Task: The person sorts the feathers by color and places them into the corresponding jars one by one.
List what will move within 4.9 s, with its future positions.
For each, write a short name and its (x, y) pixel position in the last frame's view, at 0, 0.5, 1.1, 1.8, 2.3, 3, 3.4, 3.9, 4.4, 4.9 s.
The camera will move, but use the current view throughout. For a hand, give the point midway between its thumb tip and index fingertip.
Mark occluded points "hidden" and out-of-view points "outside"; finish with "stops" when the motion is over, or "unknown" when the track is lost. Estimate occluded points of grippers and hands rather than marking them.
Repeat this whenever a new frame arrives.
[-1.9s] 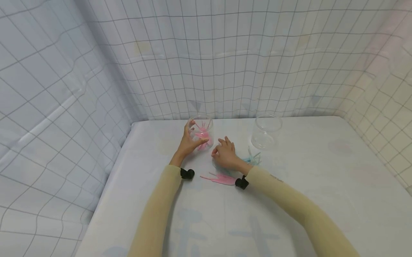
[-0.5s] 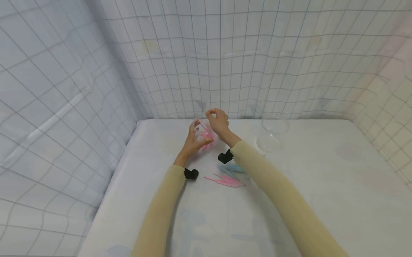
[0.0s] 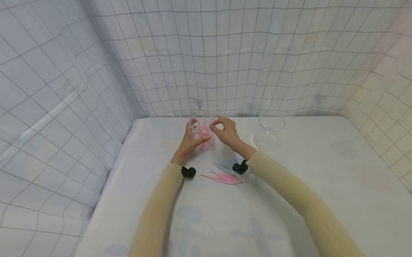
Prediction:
pink feather: (225, 176) (225, 176) (224, 177) (223, 178) (221, 155) (219, 122) (208, 112) (205, 132) hidden hidden
right hand: (205, 127) (205, 160) (207, 173) (210, 175) (209, 164) (209, 112) (201, 99) (200, 114) (203, 147) (202, 173)

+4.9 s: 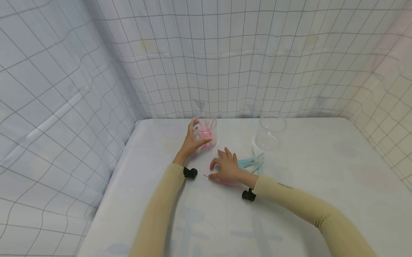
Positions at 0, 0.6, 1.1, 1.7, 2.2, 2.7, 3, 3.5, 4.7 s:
pink feather: (224, 182) (212, 178) (213, 166) (221, 146) (213, 114) (209, 131) hidden hidden hidden
right hand: (204, 173) (207, 178) (207, 167) (209, 133) (208, 102) (209, 109) (220, 108) (266, 98) (269, 126)

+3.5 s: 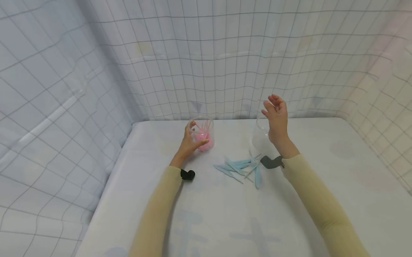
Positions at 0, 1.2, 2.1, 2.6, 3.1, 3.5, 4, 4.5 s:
left hand: (194, 130) (193, 130) (193, 130) (189, 128) (211, 137) (230, 174) (230, 179) (229, 179)
right hand: (261, 99) (266, 127) (262, 128) stops

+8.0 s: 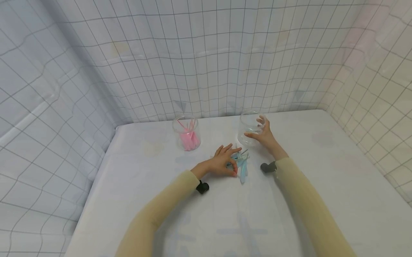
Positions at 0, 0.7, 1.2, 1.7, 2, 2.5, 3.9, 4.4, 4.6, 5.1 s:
light blue feather: (230, 170) (231, 157) (239, 119) (249, 115) hidden hidden hidden hidden hidden hidden
light blue feather: hidden hidden hidden hidden hidden (235, 160) (237, 153) (235, 123) (245, 111) hidden
left hand: (229, 174) (232, 152) (240, 108) (248, 103) (239, 117) (232, 153) (228, 143) (237, 112) (241, 101) (241, 114)

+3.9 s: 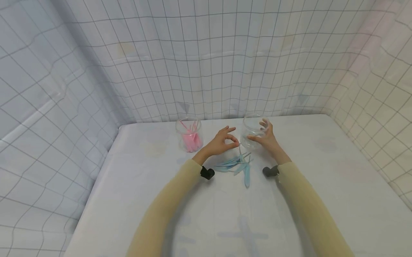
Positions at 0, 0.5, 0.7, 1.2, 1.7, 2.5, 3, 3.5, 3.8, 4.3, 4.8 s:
light blue feather: (240, 156) (239, 126) (250, 114) hidden hidden hidden hidden hidden hidden hidden hidden
light blue feather: hidden hidden hidden hidden (231, 165) (231, 168) (240, 157) (252, 126) (258, 117) (254, 131) hidden
left hand: (231, 145) (241, 115) (246, 104) (245, 117) (235, 148) (233, 163) (233, 147) (240, 127) (247, 116) (252, 115) (238, 128)

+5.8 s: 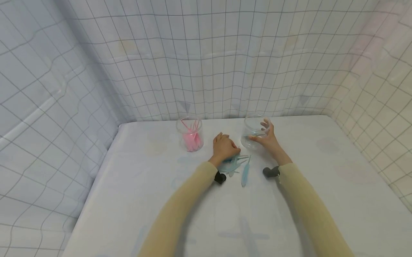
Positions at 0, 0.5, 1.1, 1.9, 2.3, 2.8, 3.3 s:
light blue feather: (234, 161) (233, 152) (248, 125) (254, 134) hidden hidden hidden
left hand: (231, 150) (231, 137) (250, 111) (247, 125) (232, 151) (226, 172) (227, 170)

